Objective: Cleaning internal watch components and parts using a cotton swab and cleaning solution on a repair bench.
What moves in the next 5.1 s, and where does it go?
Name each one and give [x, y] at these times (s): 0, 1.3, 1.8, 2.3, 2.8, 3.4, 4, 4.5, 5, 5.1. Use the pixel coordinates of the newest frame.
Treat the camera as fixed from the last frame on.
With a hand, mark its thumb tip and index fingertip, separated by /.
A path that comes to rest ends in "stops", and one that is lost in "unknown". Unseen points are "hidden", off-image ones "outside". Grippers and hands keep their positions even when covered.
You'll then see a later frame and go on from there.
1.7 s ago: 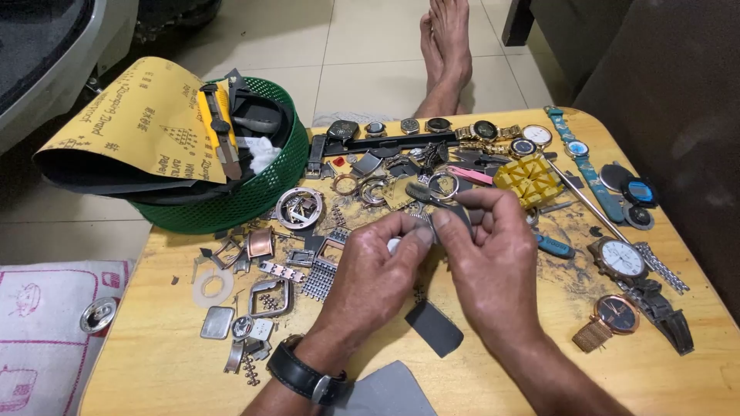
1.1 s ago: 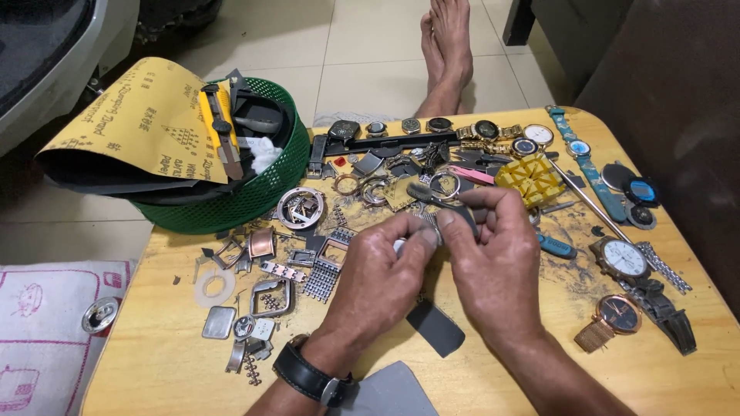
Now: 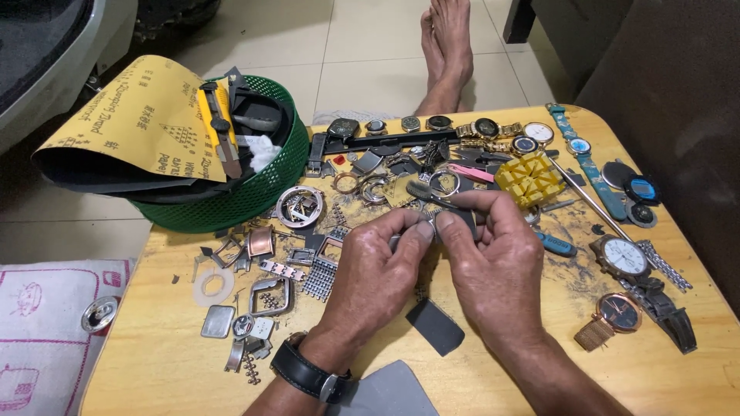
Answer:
small dark gray sandpaper piece: [458, 221] [458, 224] [458, 225] [456, 225] [453, 219] [448, 218] [446, 223] [439, 226] stops
right hand: [444, 227]/[454, 202] [445, 226]/[449, 206] [444, 230]/[449, 209] [443, 233]/[447, 212] [448, 219]/[455, 202] [444, 218]/[448, 202] [443, 220]/[450, 205] [434, 225]/[440, 213] [439, 220]/[444, 207] [439, 220]/[445, 209]

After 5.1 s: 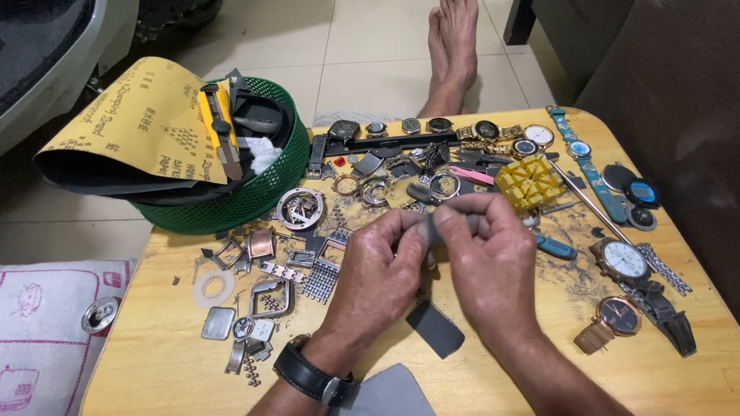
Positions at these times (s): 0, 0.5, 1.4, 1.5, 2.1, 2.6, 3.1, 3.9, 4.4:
small dark gray sandpaper piece: [442, 226] [441, 223] [442, 227] [445, 218] [447, 225] [441, 227] [445, 221] [459, 223] [460, 224]
left hand: [428, 236]/[436, 243] [426, 235]/[437, 237] [427, 232]/[435, 239] [428, 233]/[435, 243] [429, 233]/[437, 237] [429, 236]/[438, 239] [430, 234]/[438, 243] [425, 229]/[434, 244] [429, 239]/[431, 258]
right hand: [442, 223]/[448, 212] [442, 218]/[447, 205] [442, 222]/[458, 196] [448, 212]/[466, 190] [448, 220]/[458, 199] [439, 221]/[451, 202] [442, 216]/[458, 201] [460, 216]/[461, 201] [446, 224]/[465, 199]

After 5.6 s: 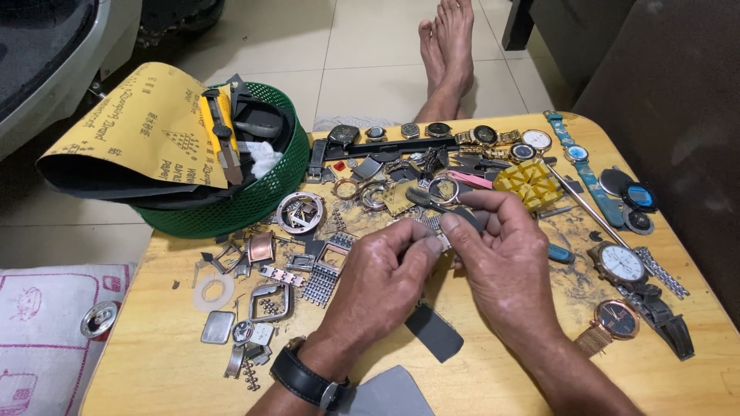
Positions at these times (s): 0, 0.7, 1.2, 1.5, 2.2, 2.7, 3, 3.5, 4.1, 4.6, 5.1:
small dark gray sandpaper piece: [464, 221] [461, 223] [466, 221] [468, 221] [465, 224] [466, 220] [470, 221] [465, 221] [490, 215] [455, 220] [460, 221]
left hand: [435, 246]/[439, 258] [431, 242]/[434, 254] [434, 245]/[433, 264] [430, 236]/[439, 248] [436, 249]/[436, 261] [444, 249]/[442, 257] [436, 242]/[439, 258] [428, 228]/[435, 247] [441, 252]/[449, 257] [431, 249]/[438, 201] [436, 258]/[415, 181]
right hand: [449, 230]/[462, 199] [446, 230]/[468, 202] [450, 226]/[467, 204] [454, 226]/[473, 200] [449, 231]/[466, 206] [450, 228]/[467, 203] [454, 228]/[474, 201] [461, 225]/[480, 204] [473, 218]/[492, 189] [441, 229]/[457, 208] [447, 223]/[456, 198]

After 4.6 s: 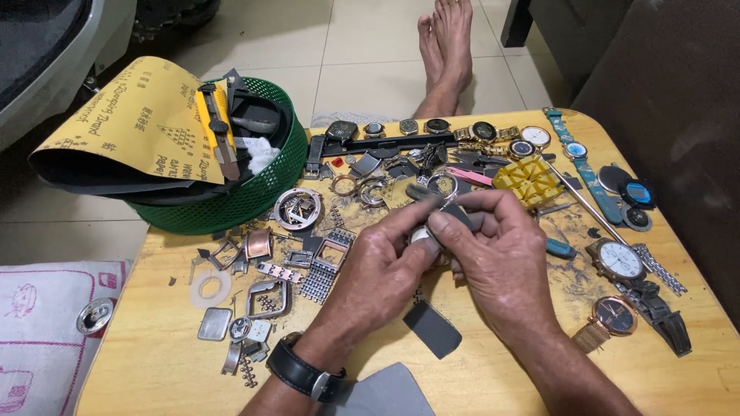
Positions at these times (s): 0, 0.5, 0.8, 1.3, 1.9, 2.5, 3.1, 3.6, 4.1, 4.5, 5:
silver metal-band wristwatch: [423, 237] [431, 238] [443, 238] [428, 223] [421, 224] [425, 226] [419, 217] [423, 228] [430, 235] [423, 223] [423, 226]
small dark gray sandpaper piece: [454, 217] [460, 218] [474, 216] [447, 229] [433, 231] [439, 231] [424, 241] [433, 235] [440, 221] [431, 227] [443, 223]
left hand: [431, 246]/[438, 197] [436, 255]/[415, 178] [450, 257]/[444, 232] [420, 227]/[422, 205] [412, 211]/[418, 219] [415, 215]/[422, 220] [407, 208]/[408, 213] [415, 216]/[419, 222] [424, 219]/[429, 225] [421, 217]/[421, 219] [419, 213]/[421, 217]
right hand: [440, 226]/[457, 205] [447, 220]/[456, 195] [459, 216]/[483, 188] [443, 227]/[451, 210] [429, 236]/[432, 215] [442, 227]/[439, 218] [426, 235]/[433, 220] [437, 230]/[443, 220] [444, 215]/[456, 202] [423, 230]/[433, 215] [443, 235]/[434, 219]

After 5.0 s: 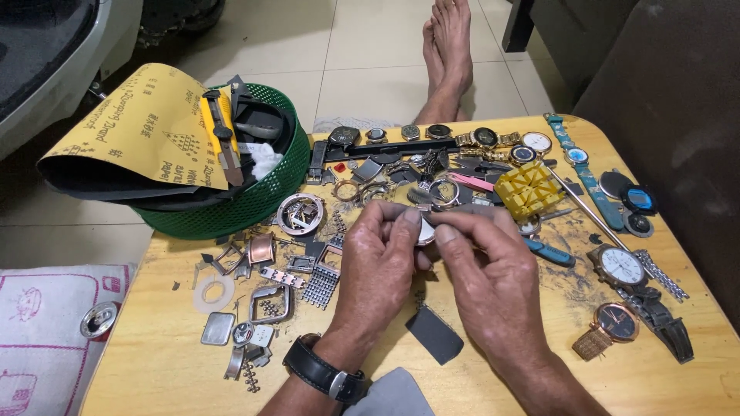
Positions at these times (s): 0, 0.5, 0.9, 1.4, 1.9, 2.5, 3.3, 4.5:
silver metal-band wristwatch: [423, 231] [427, 230] [437, 240] [431, 232] [430, 228] [431, 230] [431, 229] [432, 240]
left hand: [418, 218]/[421, 222] [421, 221]/[426, 221] [431, 227]/[437, 229] [427, 224]/[429, 225] [422, 219]/[424, 224] stops
right hand: [443, 240]/[434, 224] [450, 242]/[466, 200] [455, 232]/[457, 201] [451, 226]/[452, 211] [451, 224]/[454, 213] [453, 231]/[453, 214] [448, 227]/[451, 211] [445, 226]/[446, 211]

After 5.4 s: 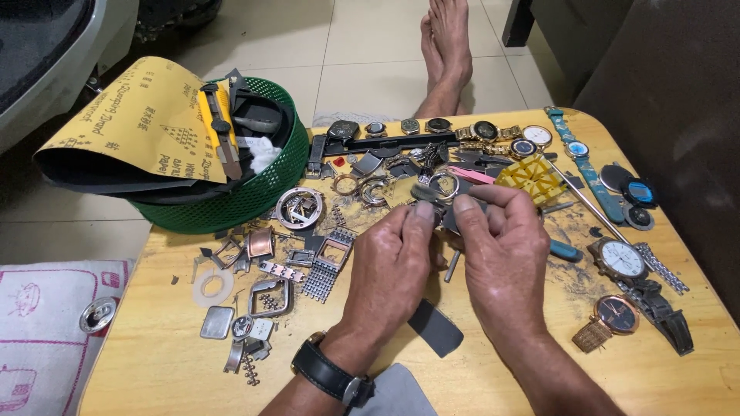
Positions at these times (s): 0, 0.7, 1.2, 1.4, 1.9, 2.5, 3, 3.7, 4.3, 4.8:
silver metal-band wristwatch: [436, 220] [435, 232] [437, 235] [436, 231] [440, 237] [422, 221] [423, 224] [422, 225] [422, 225] [422, 219]
small dark gray sandpaper piece: [458, 216] [450, 212] [452, 210] [459, 220] [459, 220] [436, 195] [430, 206] [432, 207] [425, 208] [429, 204]
left hand: [427, 210]/[436, 249] [428, 226]/[446, 213] [440, 234]/[458, 216] [436, 232]/[444, 206] [443, 238]/[443, 218] [424, 200]/[439, 209] [412, 204]/[437, 213] [409, 203]/[431, 213] [411, 201]/[430, 219] [411, 203]/[433, 219]
right hand: [461, 208]/[472, 191] [457, 206]/[455, 195] [459, 203]/[471, 197] [468, 209]/[485, 182] [464, 211]/[485, 188] [441, 183]/[443, 172] [446, 183]/[439, 180] [449, 188]/[445, 184] [437, 189]/[434, 189] [445, 189]/[443, 184]

